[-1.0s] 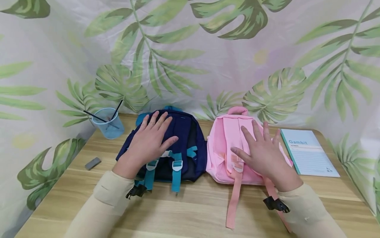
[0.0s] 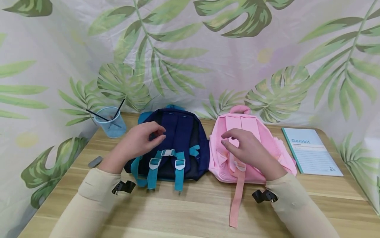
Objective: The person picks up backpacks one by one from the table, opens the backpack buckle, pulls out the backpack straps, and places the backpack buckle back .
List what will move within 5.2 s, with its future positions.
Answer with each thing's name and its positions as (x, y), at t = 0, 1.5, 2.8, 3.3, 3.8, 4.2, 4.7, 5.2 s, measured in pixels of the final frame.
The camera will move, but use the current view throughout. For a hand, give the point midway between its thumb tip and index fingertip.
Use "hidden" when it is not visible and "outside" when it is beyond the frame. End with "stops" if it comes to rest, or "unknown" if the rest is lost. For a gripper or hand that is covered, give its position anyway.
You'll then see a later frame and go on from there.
left hand: (159, 135) (157, 152) stops
right hand: (215, 140) (170, 150) (165, 155) (166, 156) (169, 153) (169, 147) (174, 152) (175, 154)

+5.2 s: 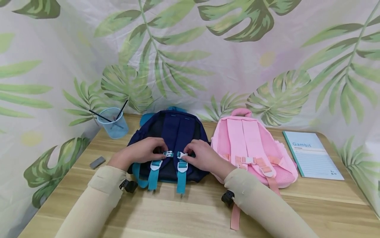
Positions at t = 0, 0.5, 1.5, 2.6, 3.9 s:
left hand: (160, 154) (158, 152) (154, 148) stops
right hand: (177, 155) (176, 151) (164, 149) (162, 146) (160, 144)

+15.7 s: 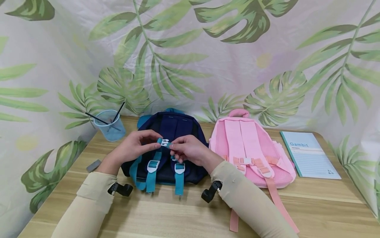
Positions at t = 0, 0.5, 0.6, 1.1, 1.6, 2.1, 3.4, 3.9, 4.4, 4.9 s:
left hand: (155, 142) (156, 143) (156, 144) (158, 148) (158, 149) (159, 151) (158, 139) stops

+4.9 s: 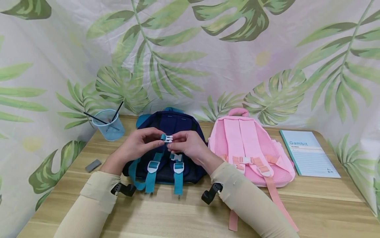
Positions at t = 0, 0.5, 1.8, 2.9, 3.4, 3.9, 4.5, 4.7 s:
left hand: (158, 140) (158, 140) (161, 148) (160, 151) stops
right hand: (162, 143) (161, 142) (164, 139) (166, 137) (169, 135) (170, 136) (173, 137) (176, 138)

